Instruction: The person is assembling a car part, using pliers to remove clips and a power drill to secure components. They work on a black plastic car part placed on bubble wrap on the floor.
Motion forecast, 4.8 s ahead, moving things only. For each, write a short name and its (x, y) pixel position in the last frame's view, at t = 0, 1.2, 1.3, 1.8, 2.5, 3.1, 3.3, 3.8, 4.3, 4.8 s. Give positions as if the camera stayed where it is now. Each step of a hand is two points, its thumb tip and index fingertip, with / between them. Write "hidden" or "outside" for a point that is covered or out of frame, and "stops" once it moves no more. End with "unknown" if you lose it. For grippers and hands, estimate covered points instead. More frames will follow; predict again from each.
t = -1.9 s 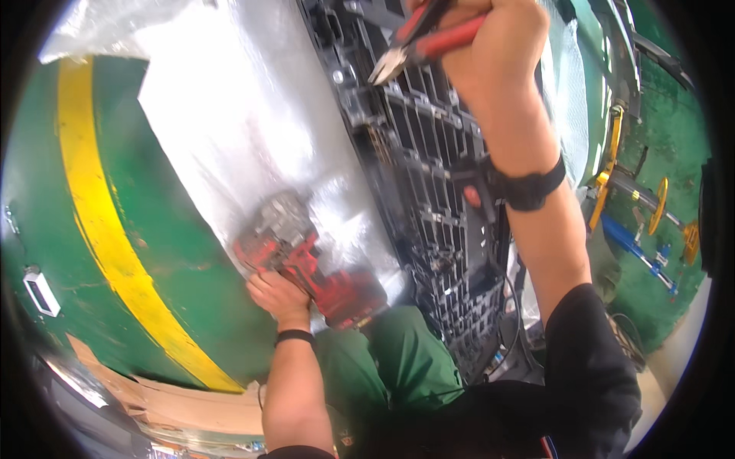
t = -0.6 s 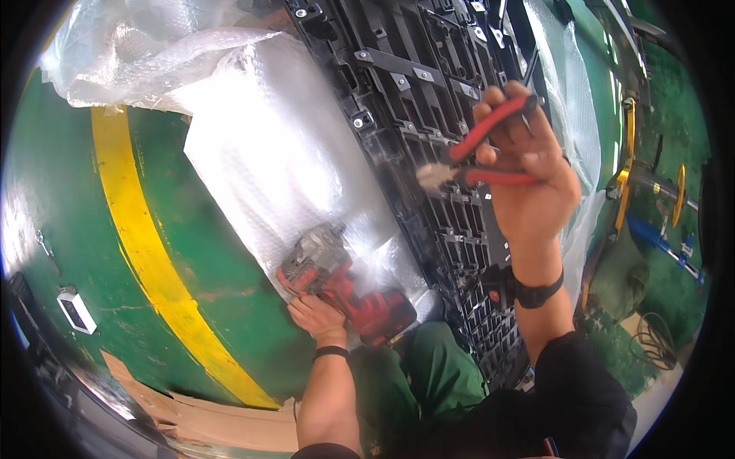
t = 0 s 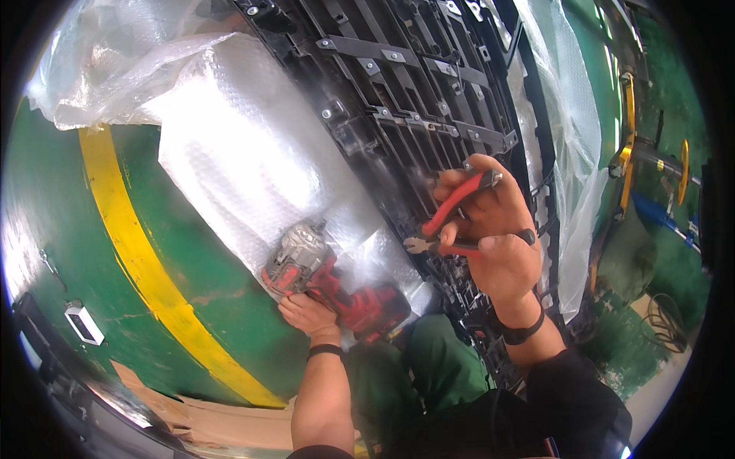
red-handled cutting pliers: (448, 233) (412, 203) (412, 204) (422, 198) (414, 216) (414, 229) (409, 225) (407, 227) (411, 220) (418, 212)
left hand: (315, 282)/(301, 297) (310, 277)/(295, 290) (311, 276)/(294, 290) (305, 279)/(289, 294) (290, 292)/(267, 299) (285, 293)/(263, 301) (286, 295)/(266, 303) (300, 289)/(284, 299) (309, 285)/(287, 293) (314, 281)/(293, 294)
right hand: (494, 245)/(471, 153) (449, 207)/(449, 144) (449, 208)/(448, 144) (451, 198)/(451, 155) (435, 237)/(427, 228) (445, 251)/(450, 256) (445, 254)/(446, 256) (444, 256)/(441, 247) (444, 239)/(430, 217) (456, 224)/(439, 196)

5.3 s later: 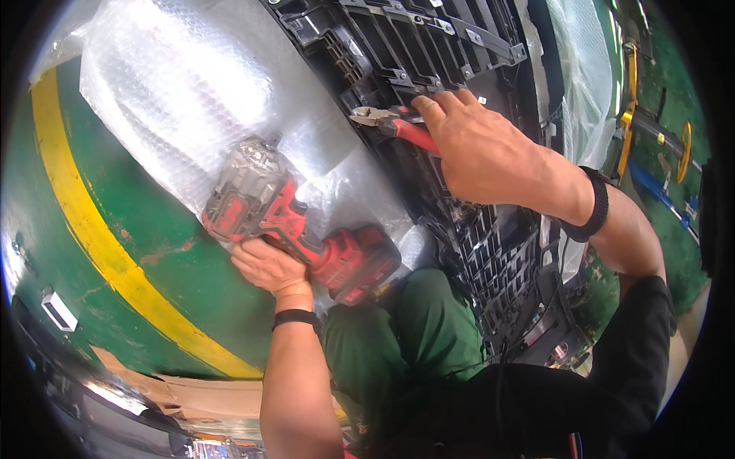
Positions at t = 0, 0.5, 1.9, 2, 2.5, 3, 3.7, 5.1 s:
red-handled cutting pliers: (400, 126) (397, 138) (388, 139) (390, 139) (390, 139) (403, 133) (411, 95) (424, 252)
left hand: (281, 224)/(259, 244) (279, 225)/(259, 246) (278, 226)/(256, 246) (278, 226)/(256, 246) (278, 225)/(256, 245) (280, 225)/(258, 246) (280, 223)/(259, 243) (265, 221)/(255, 228)
right hand: (458, 150)/(430, 101) (450, 164)/(430, 124) (443, 173)/(431, 138) (445, 172)/(434, 136) (437, 166)/(431, 127) (444, 166)/(438, 127) (403, 108)/(412, 75) (400, 319)/(398, 265)

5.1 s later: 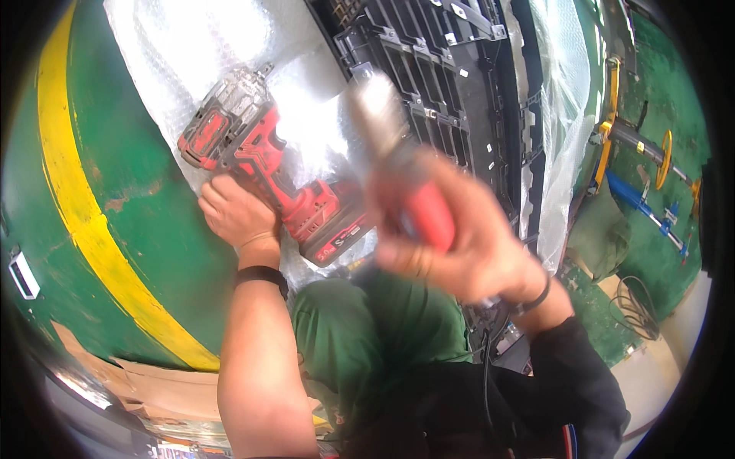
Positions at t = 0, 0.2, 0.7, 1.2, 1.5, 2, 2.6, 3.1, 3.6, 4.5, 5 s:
red-handled cutting pliers: (411, 184) (390, 272) (384, 272) (354, 253) (362, 246) stops
black plastic car bumper grille: (454, 138) (454, 138) (454, 138) (454, 138) (454, 138) (454, 138) (454, 138) (454, 138) (454, 138) (454, 138) (451, 155)
left hand: (241, 174)/(230, 181) (238, 173)/(226, 177) (215, 168)/(208, 168) (215, 166)/(208, 165) (222, 164)/(217, 164) (231, 145)/(212, 152) (221, 137)/(201, 140) (206, 124)/(200, 131) (211, 110)/(192, 110) (300, 174)/(281, 175) (416, 305)/(404, 301)
right hand: (386, 249)/(383, 186) (397, 306)/(398, 253) (396, 298)/(404, 258) (364, 257)/(376, 231) (360, 223)/(376, 203) (351, 216)/(375, 192) (348, 210)/(367, 184) (353, 277)/(354, 267) (395, 302)/(394, 290) (446, 333)/(441, 323) (450, 314)/(446, 305)

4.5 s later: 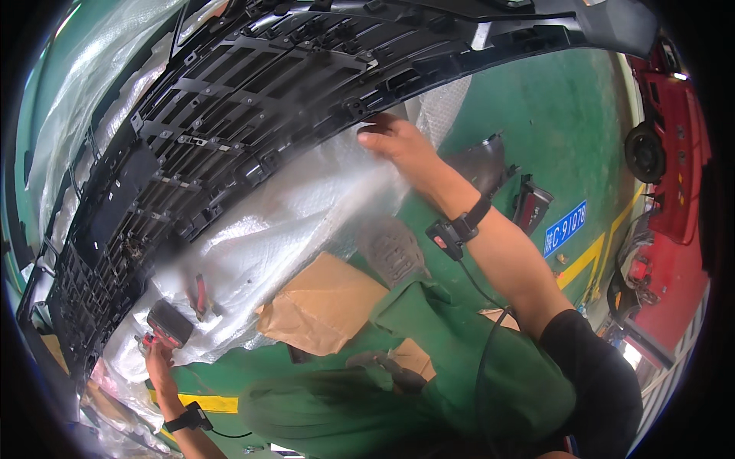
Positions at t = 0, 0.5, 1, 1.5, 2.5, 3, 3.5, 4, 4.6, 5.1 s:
black plastic car bumper grille: (161, 195) (141, 208) (154, 224) (150, 221) (144, 219) (131, 215) (123, 219) (126, 222) (144, 223) (152, 234)
left hand: (159, 341)/(166, 343) (256, 236)/(266, 238) (210, 213)/(224, 205) (214, 213)/(226, 207) (209, 199)/(226, 188) (187, 187)/(198, 166) (184, 188)/(186, 165) (199, 189)/(203, 169) (223, 200)/(232, 189) (196, 219)/(204, 203)
right hand: (361, 135)/(359, 131) (315, 134)/(317, 128) (298, 146)/(301, 142) (287, 159)/(289, 155) (250, 172)/(256, 181) (223, 152)/(229, 162) (216, 159)/(219, 170) (236, 161)/(241, 167) (270, 170)/(276, 174) (272, 164)/(277, 170)

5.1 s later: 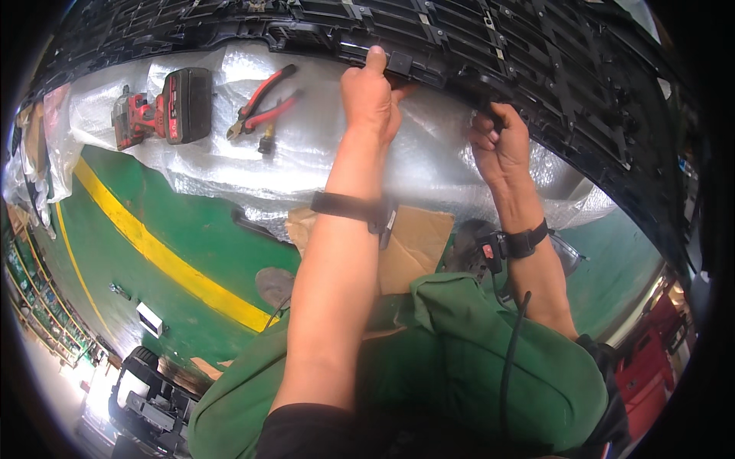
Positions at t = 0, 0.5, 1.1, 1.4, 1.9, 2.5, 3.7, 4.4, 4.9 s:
black plastic car bumper grille: (264, 11) (278, 15) (279, 7) (292, 14) (288, 25) (294, 31) (300, 4) (295, 8) (295, 10)
left hand: (374, 45)/(391, 45) (348, 48)/(357, 51) (352, 55)/(354, 60) (379, 71)/(386, 74) (295, 44)/(328, 54) (313, 54)/(334, 55) (311, 53)/(331, 61) (218, 59)/(238, 61) (228, 55)/(239, 55)
right hand: (492, 102)/(494, 111) (488, 104)/(490, 110) (484, 102)/(485, 110) (509, 119)/(510, 123) (514, 119)/(513, 127) (401, 73)/(400, 86) (393, 76)/(386, 87) (398, 74)/(382, 85) (404, 74)/(385, 86)

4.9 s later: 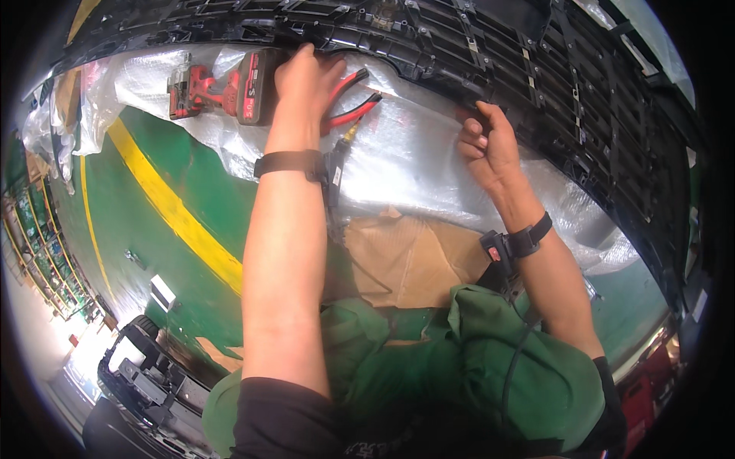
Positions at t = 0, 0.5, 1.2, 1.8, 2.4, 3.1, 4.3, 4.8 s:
black plastic car bumper grille: (387, 17) (387, 25) (390, 25) (393, 17) (392, 11) (460, 19) (459, 22) (452, 17)
left hand: (309, 45)/(317, 47) (313, 50)/(320, 51) (320, 44)/(329, 51) (327, 48)/(327, 55) (328, 50)/(330, 55) (386, 50)/(402, 55) (328, 44)/(335, 51) (330, 38)/(338, 47)

